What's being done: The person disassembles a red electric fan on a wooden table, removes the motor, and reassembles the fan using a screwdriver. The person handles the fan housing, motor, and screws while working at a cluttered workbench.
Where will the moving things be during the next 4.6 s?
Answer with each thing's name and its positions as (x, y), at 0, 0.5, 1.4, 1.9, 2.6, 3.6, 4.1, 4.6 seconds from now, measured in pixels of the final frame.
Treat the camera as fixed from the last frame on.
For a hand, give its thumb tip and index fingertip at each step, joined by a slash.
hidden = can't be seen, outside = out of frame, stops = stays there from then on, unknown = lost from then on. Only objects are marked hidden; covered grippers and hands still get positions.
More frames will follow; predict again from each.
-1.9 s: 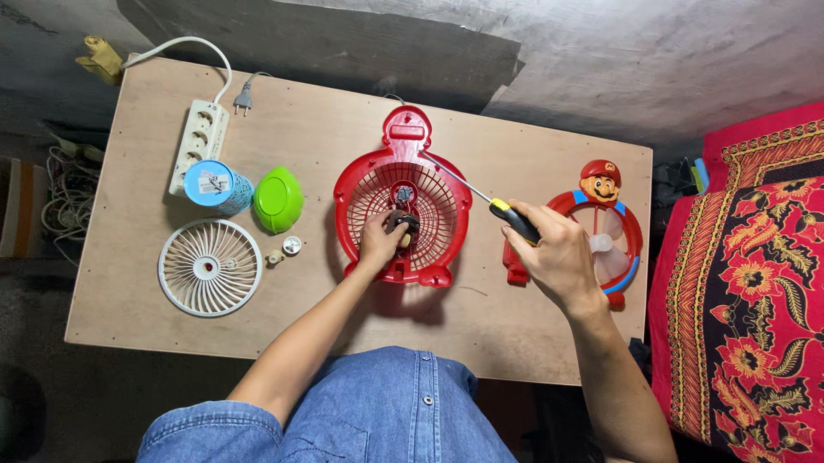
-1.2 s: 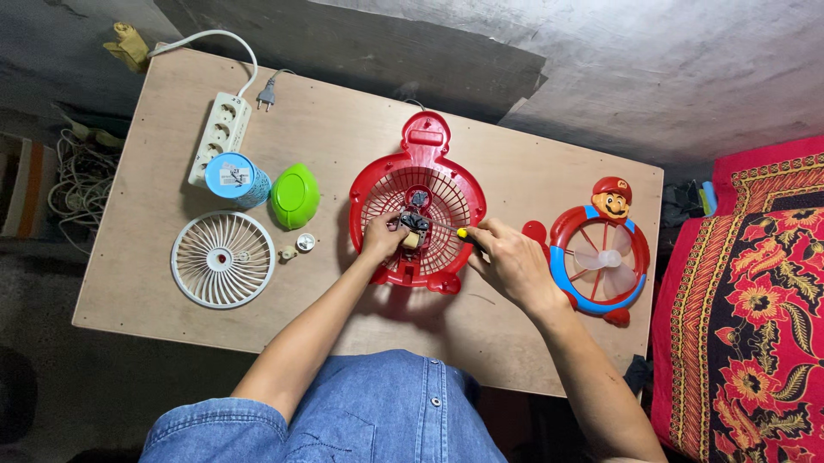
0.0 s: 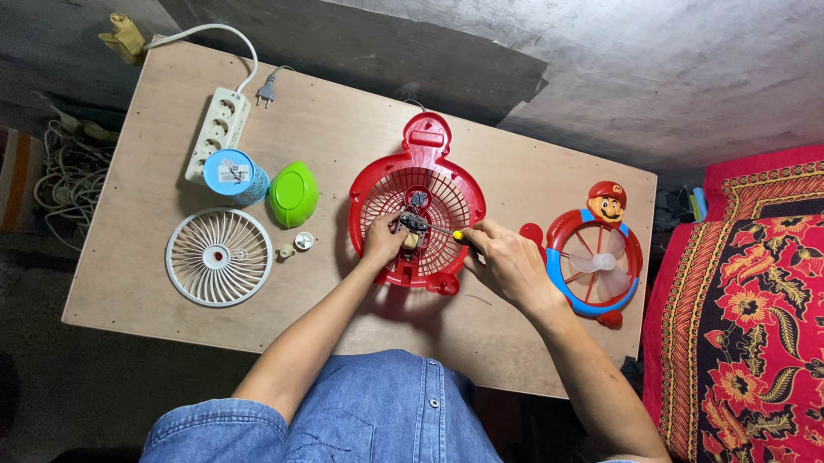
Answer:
yellow and black screwdriver: (458, 235) (457, 235) (447, 225) (411, 193) (443, 200) (456, 190) stops
left hand: (405, 231)/(398, 211) (410, 224)/(398, 212) (410, 228)/(398, 212) (408, 227)/(397, 209) (444, 213)/(437, 193) (437, 207)/(443, 189) (444, 209)/(442, 182) (444, 219)/(447, 183)
right hand: (467, 259)/(462, 234) (467, 259)/(461, 234) (466, 240)/(453, 225) (422, 194)/(418, 179) (432, 177)/(459, 178) (456, 208)/(461, 177) (442, 190)/(473, 186) (444, 202)/(458, 185)

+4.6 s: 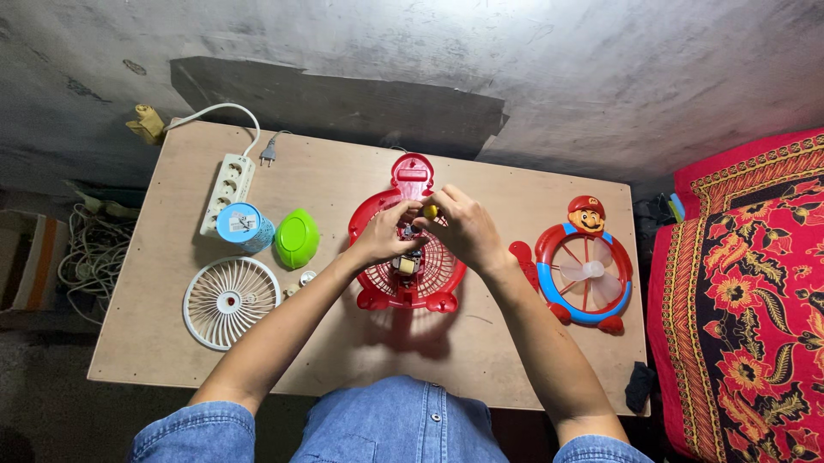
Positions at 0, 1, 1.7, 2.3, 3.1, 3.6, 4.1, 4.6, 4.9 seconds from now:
yellow and black screwdriver: (429, 212) (426, 212) (417, 223) stops
left hand: (423, 242)/(422, 209) (421, 230)/(414, 214) (419, 247)/(413, 216) (410, 275)/(384, 244) stops
right hand: (417, 222)/(426, 206) (416, 225)/(422, 199) (418, 227)/(419, 218) (421, 222)/(425, 216) (414, 233)/(405, 224) (423, 225)/(434, 224) (416, 230)/(421, 229) (422, 230)/(399, 225) (424, 225)/(429, 227)

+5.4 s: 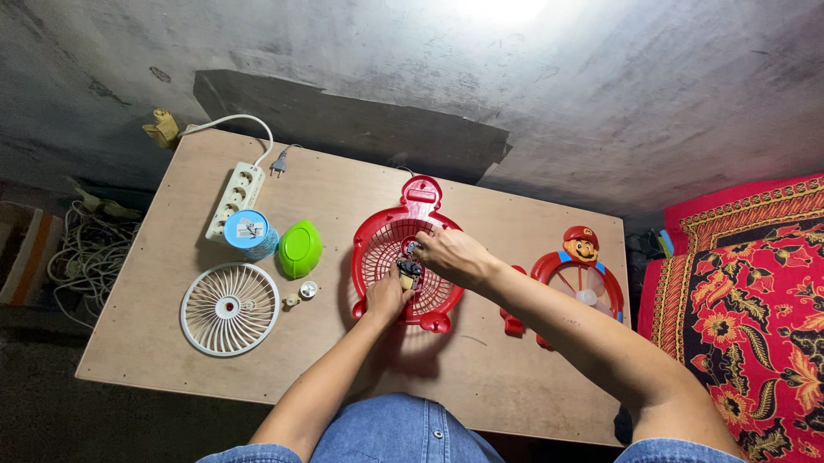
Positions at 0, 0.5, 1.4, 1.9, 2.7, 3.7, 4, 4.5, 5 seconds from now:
right hand: (428, 255)/(419, 247) (429, 256)/(418, 245) (428, 259)/(419, 249) (442, 252)/(438, 239) (432, 262)/(419, 247) (429, 267)/(432, 263) (436, 251)/(433, 241) (442, 254)/(447, 256) (434, 251)/(428, 243)

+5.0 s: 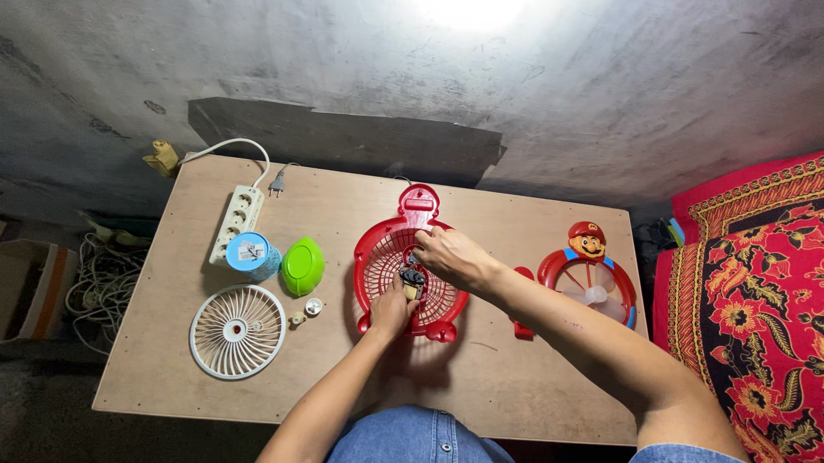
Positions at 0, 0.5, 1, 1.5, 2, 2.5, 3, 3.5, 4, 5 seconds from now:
right hand: (428, 258)/(423, 250) (423, 266)/(417, 255) (437, 258)/(442, 261) (430, 267)/(440, 259) (422, 268)/(424, 264) (427, 259)/(428, 247) (445, 257)/(450, 257) (426, 265)/(433, 260) (423, 275)/(420, 267) (429, 255)/(434, 251)

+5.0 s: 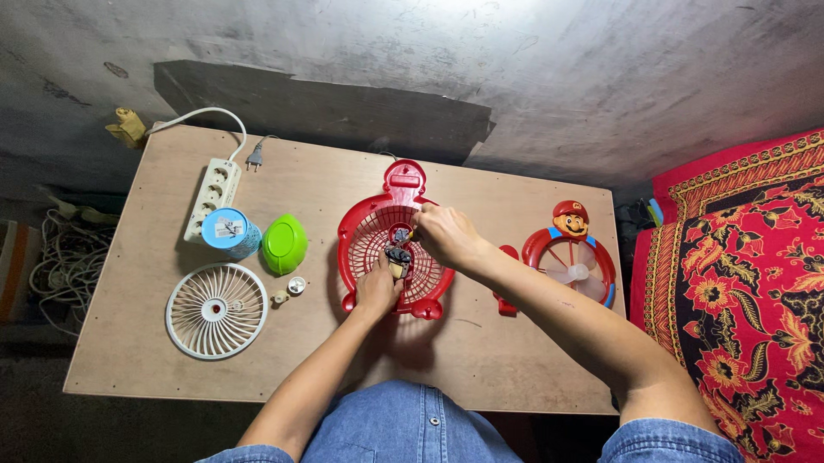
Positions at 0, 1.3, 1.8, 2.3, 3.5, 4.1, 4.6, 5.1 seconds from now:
yellow and black screwdriver: (416, 231) hidden hidden (440, 224) (468, 246) (461, 221) stops
left hand: (401, 283)/(377, 249) (400, 283)/(376, 250) (400, 282)/(376, 248) (401, 284)/(378, 251) (387, 241)/(384, 257) (386, 241)/(392, 260) (387, 246)/(388, 257) (386, 265)/(393, 249)
right hand: (419, 235)/(423, 230) (425, 238)/(420, 232) (418, 248)/(410, 238) (454, 226)/(456, 222) (451, 259)/(458, 244) (402, 283)/(406, 242) (410, 279)/(414, 237) (405, 273)/(412, 235)

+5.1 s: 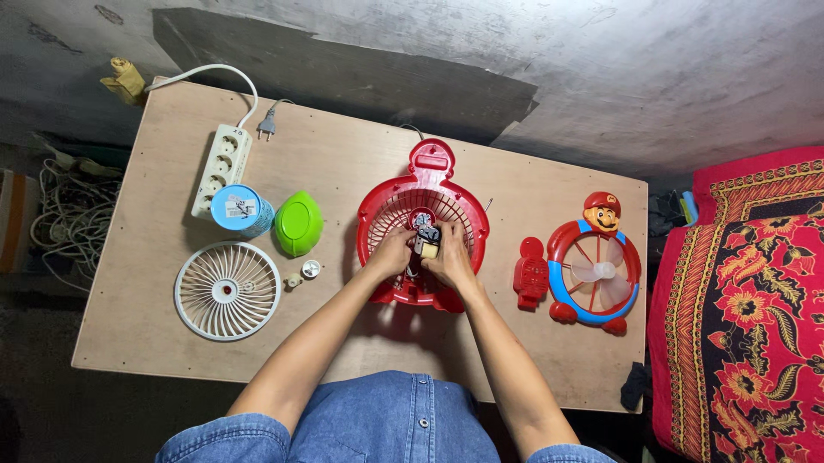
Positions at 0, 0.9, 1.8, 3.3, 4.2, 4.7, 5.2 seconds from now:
small fan motor: (429, 242) (416, 249) (416, 250) (440, 256) hidden hidden hidden
red plastic motor cover: (530, 274) (530, 274) (530, 274) (543, 256) (430, 233) (416, 241) (416, 244)
left hand: (404, 248)/(413, 232) (403, 243)/(405, 233) (406, 275)/(411, 229) (520, 264)/(515, 238) (418, 222)/(412, 213) (407, 239)/(399, 220) (409, 241)/(400, 225)
right hand: (425, 261)/(435, 223) (420, 272)/(423, 229) (425, 273)/(423, 231) (526, 271)/(566, 251) (450, 238)/(451, 224) (430, 243)/(434, 231) (429, 244)/(434, 234)

